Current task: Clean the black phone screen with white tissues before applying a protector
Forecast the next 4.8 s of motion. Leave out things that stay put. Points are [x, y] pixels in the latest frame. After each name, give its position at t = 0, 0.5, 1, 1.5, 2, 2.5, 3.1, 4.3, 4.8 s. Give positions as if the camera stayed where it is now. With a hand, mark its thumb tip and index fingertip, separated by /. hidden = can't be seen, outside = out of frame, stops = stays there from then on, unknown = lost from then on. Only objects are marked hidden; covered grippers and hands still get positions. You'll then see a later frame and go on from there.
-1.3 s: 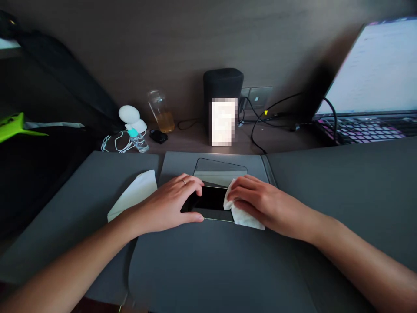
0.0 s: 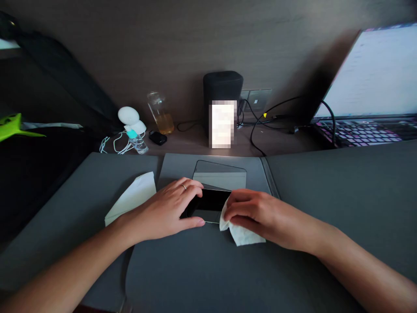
crumpled white tissue: [238, 226] [243, 215] [236, 215] [233, 228] [238, 222] [235, 215] [218, 213] [200, 227] [201, 230]
left hand: [202, 219]/[202, 201] [201, 218]/[208, 192] [202, 217]/[210, 191] [203, 218]/[211, 193] [202, 218]/[209, 192] [202, 217]/[208, 191] [209, 234]/[207, 181] [209, 233]/[213, 178] [210, 232]/[214, 179]
right hand: [234, 213]/[228, 220] [234, 210]/[228, 215] [230, 213]/[221, 216] [230, 214]/[224, 221] [230, 209]/[224, 215] [226, 211]/[221, 214] [216, 217]/[204, 209] [206, 272]/[190, 209] [205, 269]/[191, 216]

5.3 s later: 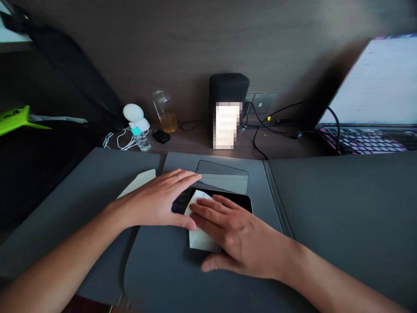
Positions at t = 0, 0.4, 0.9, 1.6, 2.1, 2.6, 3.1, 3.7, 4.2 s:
crumpled white tissue: [202, 224] [211, 211] [227, 219] [221, 227] [221, 225] [222, 226] [230, 212] [237, 223] [238, 222]
left hand: [194, 228]/[203, 176] [191, 227]/[208, 184] [193, 218]/[205, 185] [194, 218]/[205, 187] [196, 220]/[206, 190] [202, 220]/[211, 190] [202, 218]/[214, 192] [201, 220]/[214, 196] [200, 219]/[210, 190]
right hand: [206, 262]/[193, 213] [209, 244]/[200, 209] [224, 222]/[213, 216] [225, 221]/[214, 222] [227, 219]/[216, 221] [230, 218]/[220, 221] [234, 214]/[226, 218] [241, 221]/[240, 231] [242, 219]/[243, 230]

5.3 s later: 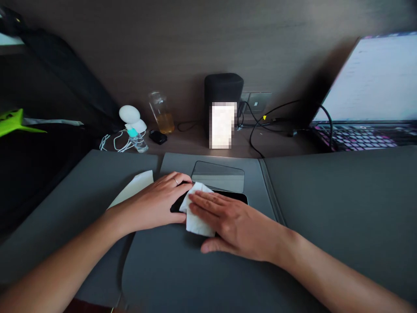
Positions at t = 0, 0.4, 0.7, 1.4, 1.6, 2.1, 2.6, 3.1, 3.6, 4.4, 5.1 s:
crumpled white tissue: [198, 210] [201, 214] [234, 221] [274, 228] stops
clear glass screen protector: [218, 177] [218, 177] [218, 177] [218, 177] [217, 177] [218, 176] [215, 205] [213, 207] stops
left hand: [185, 212]/[195, 191] [189, 217]/[197, 189] [189, 219]/[197, 189] [194, 218]/[196, 185] [194, 199]/[194, 167] [190, 185]/[193, 160] [194, 210]/[206, 191] [192, 219]/[202, 188] [191, 217]/[199, 191] [190, 216]/[196, 198] [190, 214]/[193, 200]
right hand: [201, 257]/[189, 207] [205, 247]/[196, 213] [232, 215]/[231, 223] [236, 185]/[237, 169] [235, 181]/[237, 171] [241, 187]/[234, 183] [239, 225]/[237, 214] [239, 230]/[222, 201] [239, 228]/[222, 202] [225, 228]/[223, 211] [229, 225]/[231, 216]

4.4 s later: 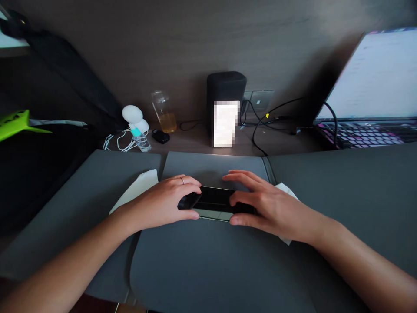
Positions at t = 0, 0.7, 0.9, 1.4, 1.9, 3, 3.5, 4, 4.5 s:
crumpled white tissue: [285, 198] [285, 198] [285, 198] [285, 198] [285, 198] [279, 220] [263, 206] [235, 207] [218, 219]
clear glass screen protector: [218, 203] [218, 203] [217, 202] [220, 204] [222, 204] [207, 199] stops
left hand: [196, 213]/[202, 195] [196, 211]/[199, 197] [197, 211]/[200, 197] [197, 212]/[200, 198] [197, 213]/[204, 203] [197, 212]/[199, 205] stops
right hand: [232, 224]/[228, 208] [235, 221]/[237, 212] [226, 229]/[222, 211] [226, 229]/[218, 206] [225, 231]/[225, 211] [274, 212]/[281, 210] [262, 197]/[267, 198] [233, 205]/[225, 206] [225, 218]/[213, 218]

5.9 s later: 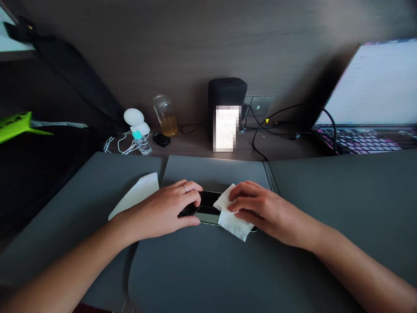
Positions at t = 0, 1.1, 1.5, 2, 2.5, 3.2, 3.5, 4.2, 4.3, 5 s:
crumpled white tissue: [233, 216] [227, 215] [223, 224] [227, 212] [227, 213] [221, 223] [221, 226] [230, 219] [228, 224] [235, 222]
right hand: [236, 213]/[228, 218] [229, 216]/[222, 219] [231, 219]/[222, 221] [231, 215]/[222, 217] [231, 217]/[222, 220] [230, 218]/[221, 222] [229, 218]/[220, 221] [228, 218]/[227, 222] [228, 217]/[225, 219] [236, 219]/[232, 222]

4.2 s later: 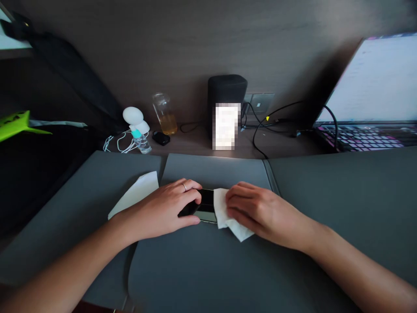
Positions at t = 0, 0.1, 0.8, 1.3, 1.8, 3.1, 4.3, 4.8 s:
crumpled white tissue: [229, 217] [228, 222] [234, 220] [252, 225] [226, 224] [228, 224] [214, 204] [226, 217]
left hand: [198, 216]/[198, 208] [198, 217]/[197, 208] [197, 217]/[197, 207] [197, 217]/[198, 208] [195, 216]/[198, 206] [196, 216]/[199, 205] [196, 217]/[212, 191] [196, 216]/[211, 190]
right hand: [228, 216]/[227, 220] [228, 215]/[224, 218] [236, 217]/[232, 220] [241, 220]/[239, 222] [227, 213]/[224, 219] [227, 211]/[224, 217] [213, 247]/[202, 206] [223, 216]/[221, 215]

